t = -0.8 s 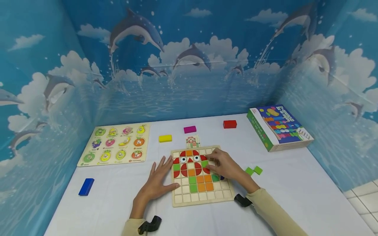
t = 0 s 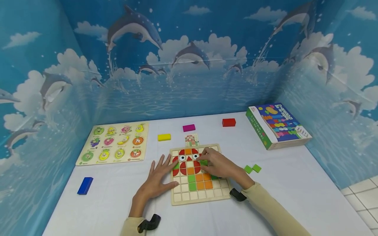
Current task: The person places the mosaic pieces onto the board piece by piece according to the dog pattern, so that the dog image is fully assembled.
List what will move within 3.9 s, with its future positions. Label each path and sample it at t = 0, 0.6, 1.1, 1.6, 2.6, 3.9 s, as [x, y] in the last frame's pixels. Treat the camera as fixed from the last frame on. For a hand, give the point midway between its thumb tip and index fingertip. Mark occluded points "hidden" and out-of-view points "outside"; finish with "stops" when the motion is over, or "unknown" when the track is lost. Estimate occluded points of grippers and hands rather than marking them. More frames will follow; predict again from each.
right hand: [205, 164] [203, 166] [194, 166] [191, 165] [205, 149] [255, 168]

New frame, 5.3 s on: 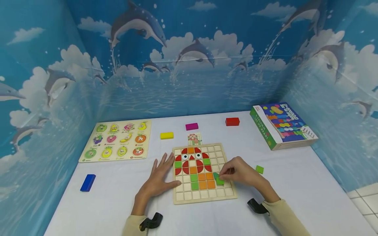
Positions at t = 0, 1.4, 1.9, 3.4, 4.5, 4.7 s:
green square mosaic tile: [259, 169] [259, 169] [259, 169] [242, 166] [196, 195] [196, 195]
right hand: [225, 179] [240, 166] [259, 167] [247, 164] [200, 194] [200, 198]

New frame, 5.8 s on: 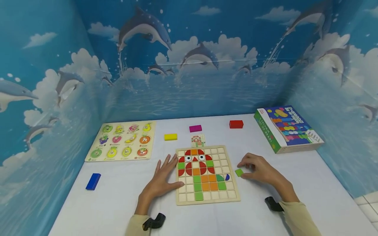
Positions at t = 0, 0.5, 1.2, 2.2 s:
green square mosaic tile: [239, 172] [239, 172] [228, 177] [224, 193]
right hand: [244, 172] [246, 173] [237, 180] [229, 194]

